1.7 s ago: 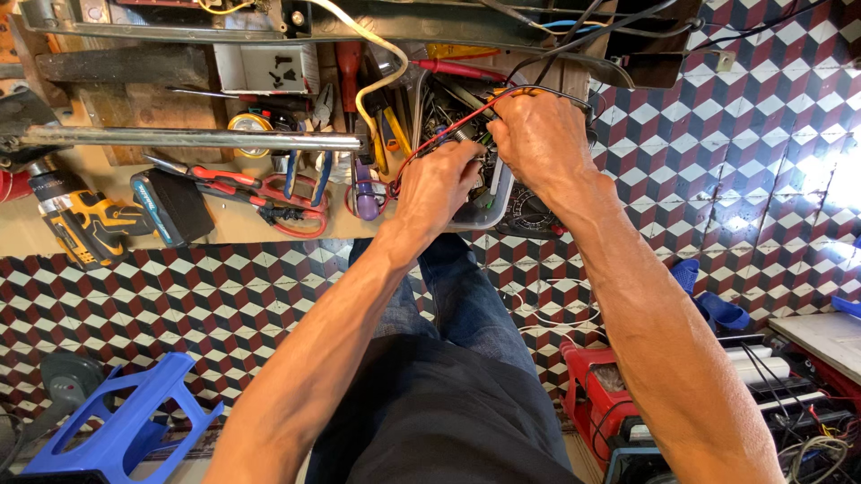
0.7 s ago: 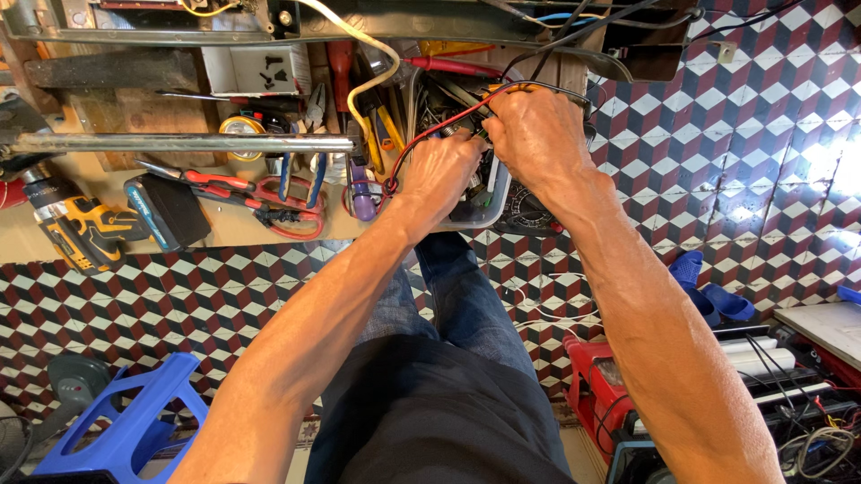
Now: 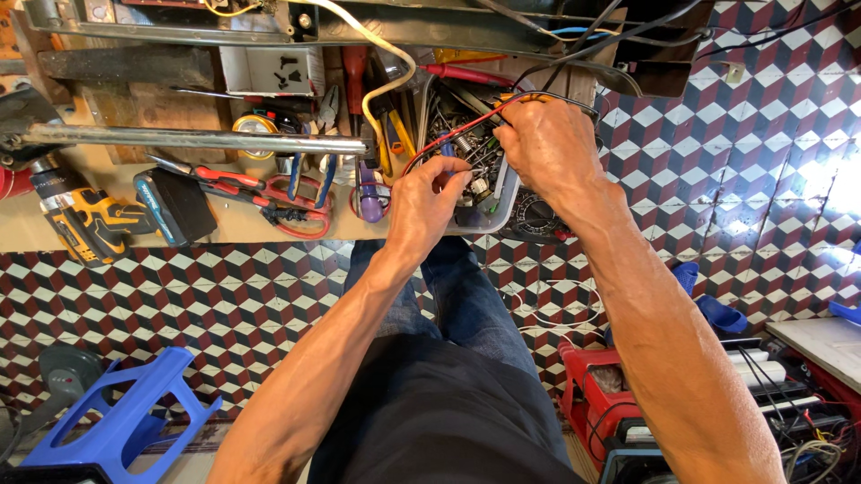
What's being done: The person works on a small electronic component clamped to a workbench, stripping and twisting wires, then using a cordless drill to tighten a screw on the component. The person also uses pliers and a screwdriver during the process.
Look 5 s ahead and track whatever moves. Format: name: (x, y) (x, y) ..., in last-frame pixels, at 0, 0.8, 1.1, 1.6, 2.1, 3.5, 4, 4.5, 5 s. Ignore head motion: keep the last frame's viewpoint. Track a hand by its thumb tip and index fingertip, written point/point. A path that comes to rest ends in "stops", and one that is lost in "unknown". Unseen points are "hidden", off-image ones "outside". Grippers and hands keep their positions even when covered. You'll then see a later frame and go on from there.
small metal nut: hidden (474, 176) (468, 177) (458, 183) (465, 196) hidden hidden hidden hidden
left hand: (465, 176)/(464, 168) (468, 178)/(476, 184) (463, 174)/(480, 185) (455, 177)/(456, 193) (461, 199)/(466, 201) (471, 161)/(465, 162) (473, 166)/(468, 167) (477, 139)/(473, 140) (491, 135)/(479, 141)
right hand: (498, 128)/(512, 127) (496, 129)/(506, 122) (496, 131)/(509, 127) (497, 130)/(508, 122) (499, 132)/(515, 125) (505, 129)/(514, 115) (503, 132)/(518, 122) (499, 135)/(495, 105) (502, 136)/(494, 117)

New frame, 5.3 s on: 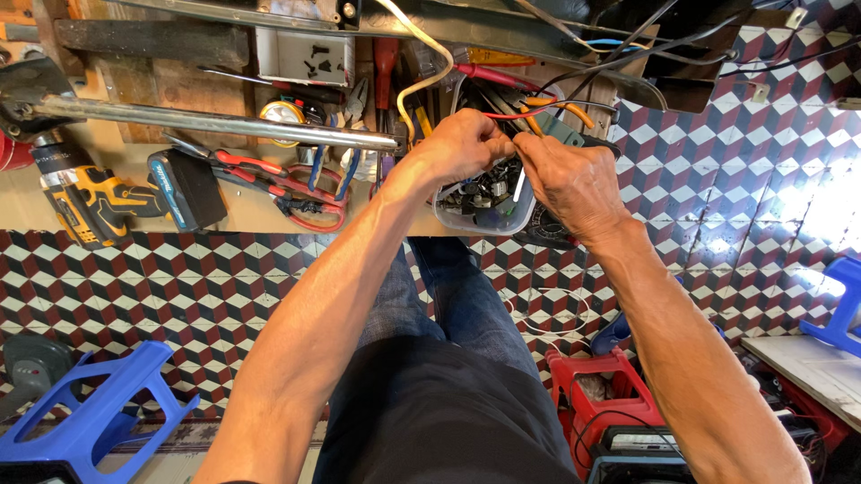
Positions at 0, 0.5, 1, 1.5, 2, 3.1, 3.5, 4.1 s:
small metal screw: hidden hidden hidden hidden hidden (486, 180) (472, 198) (458, 208)
left hand: (516, 146)/(497, 161) (501, 175)/(503, 172) (499, 178)/(505, 164) (493, 184)/(501, 160) (489, 187)/(490, 178) (483, 188)/(479, 182) (470, 197)/(475, 202) (436, 177)/(472, 176)

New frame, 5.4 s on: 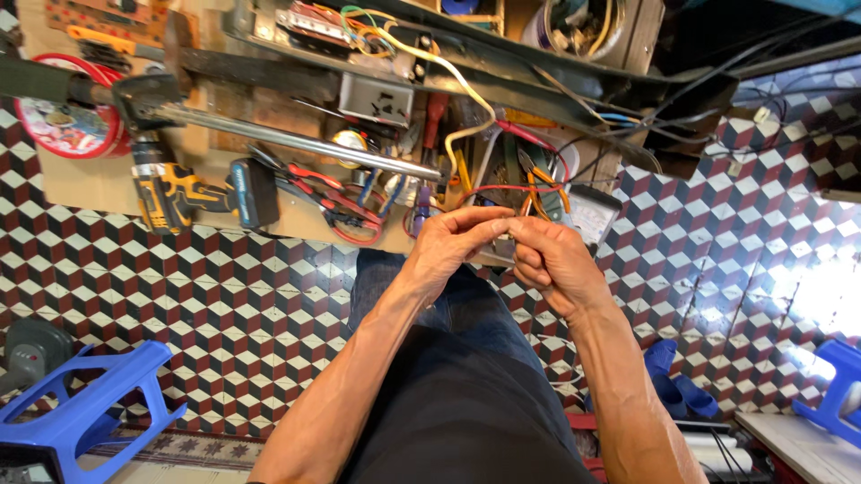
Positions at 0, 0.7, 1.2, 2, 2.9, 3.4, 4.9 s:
small metal screw: (510, 221) (374, 132) (350, 107) (345, 128) (349, 164) (359, 187) (459, 168)
small metal nut: hidden (413, 150) (415, 145) (384, 167) (358, 172) (364, 193) (463, 176)
left hand: (499, 223)/(509, 216) (358, 125)/(390, 139) (336, 96)/(345, 112) (327, 127)/(343, 138) (323, 156)/(346, 162) (337, 180)/(353, 186) (452, 168)/(456, 172)
right hand: (519, 224)/(502, 230) (424, 154)/(400, 167) (425, 159)/(420, 151) (396, 176)/(396, 149) (363, 185)/(368, 169) (365, 202)/(375, 187) (462, 182)/(472, 173)

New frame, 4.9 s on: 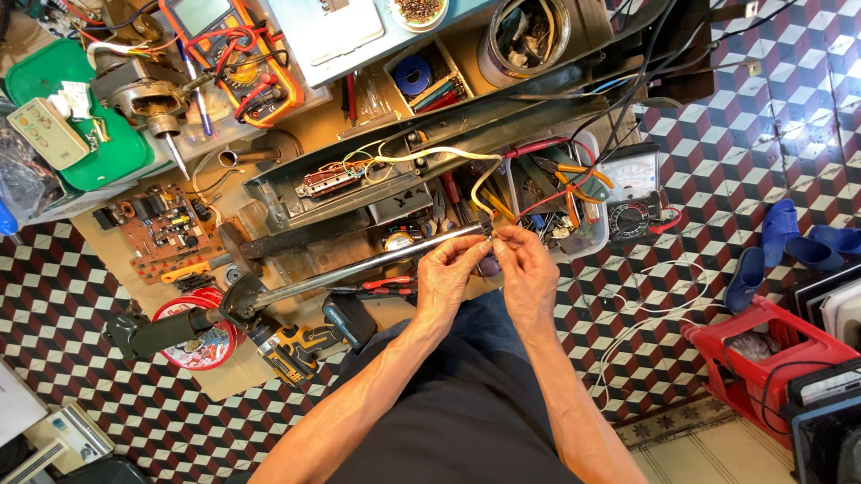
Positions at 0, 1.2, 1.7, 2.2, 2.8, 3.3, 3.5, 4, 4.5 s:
small metal screw: (488, 238) (488, 228) (488, 229) (486, 231) (491, 232) (488, 229) (490, 227) (484, 223) (444, 211)
small metal nut: (495, 238) (494, 228) (494, 226) (493, 229) (504, 273) (640, 275) (685, 228) (539, 223) (523, 236)
left hand: (484, 244)/(487, 240) (485, 234)/(482, 231) (483, 235)/(483, 230) (483, 235)/(483, 230) (485, 234)/(484, 231) (484, 230)/(484, 226) (486, 233)/(485, 227) (479, 231)/(479, 222) (441, 217)/(460, 217)
right hand: (497, 244)/(501, 230) (495, 235)/(502, 220) (496, 232)/(498, 221) (495, 233)/(494, 227) (503, 274)/(505, 268) (648, 278)/(641, 269) (695, 238)/(686, 232) (544, 228)/(542, 221) (527, 245)/(526, 232)

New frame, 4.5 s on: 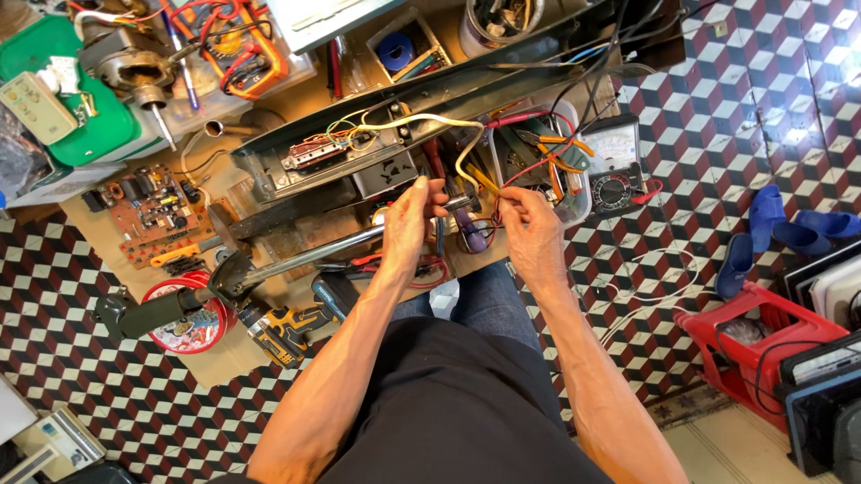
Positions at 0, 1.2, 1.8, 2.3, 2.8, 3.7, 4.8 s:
small metal screw: (425, 179) (260, 278) (288, 243) (300, 235) (456, 237) hidden (488, 221)
small metal nut: (500, 195) hidden hidden hidden (497, 283) (584, 319) (647, 319)
left hand: (421, 183)/(441, 186) (240, 301)/(254, 275) (283, 250)/(283, 240) (298, 239)/(295, 231) (450, 241)/(461, 241) (461, 216)/(453, 202) (489, 223)/(485, 214)
right hand: (505, 203)/(504, 192) (457, 215)/(472, 212) (460, 217)/(460, 210) (467, 230)/(464, 228) (501, 283)/(503, 281) (588, 321)/(583, 320) (660, 327)/(648, 315)

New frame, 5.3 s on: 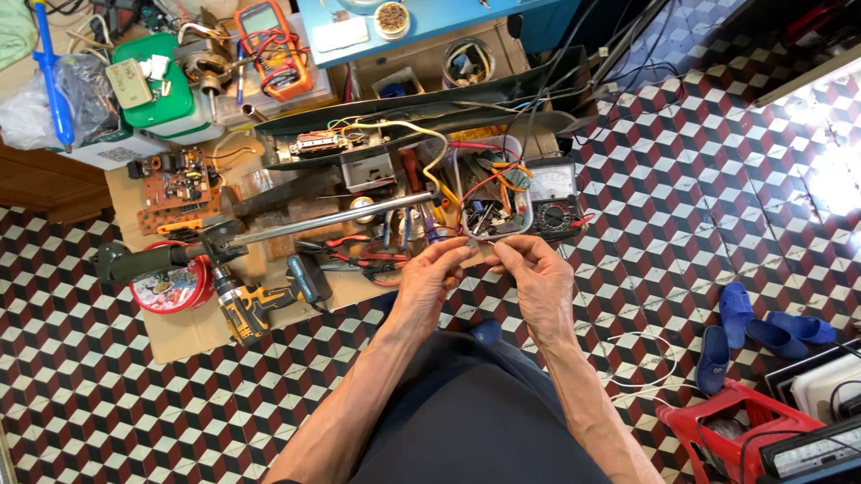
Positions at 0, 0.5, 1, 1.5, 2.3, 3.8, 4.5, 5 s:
small metal screw: (472, 243) (440, 254) (413, 249) (426, 234) (437, 200) (435, 197) stops
small metal nut: (492, 243) (448, 255) (419, 249) (432, 235) (445, 195) (440, 196) stops
left hand: (463, 249)/(466, 239) (436, 257)/(444, 254) (409, 254)/(418, 256) (414, 238)/(422, 237) (431, 202)/(434, 203) (431, 198)/(431, 202) stops
right hand: (501, 248)/(498, 243) (452, 258)/(454, 256) (419, 251)/(427, 249) (434, 240)/(429, 235) (445, 199)/(450, 194) (441, 197)/(443, 197) stops

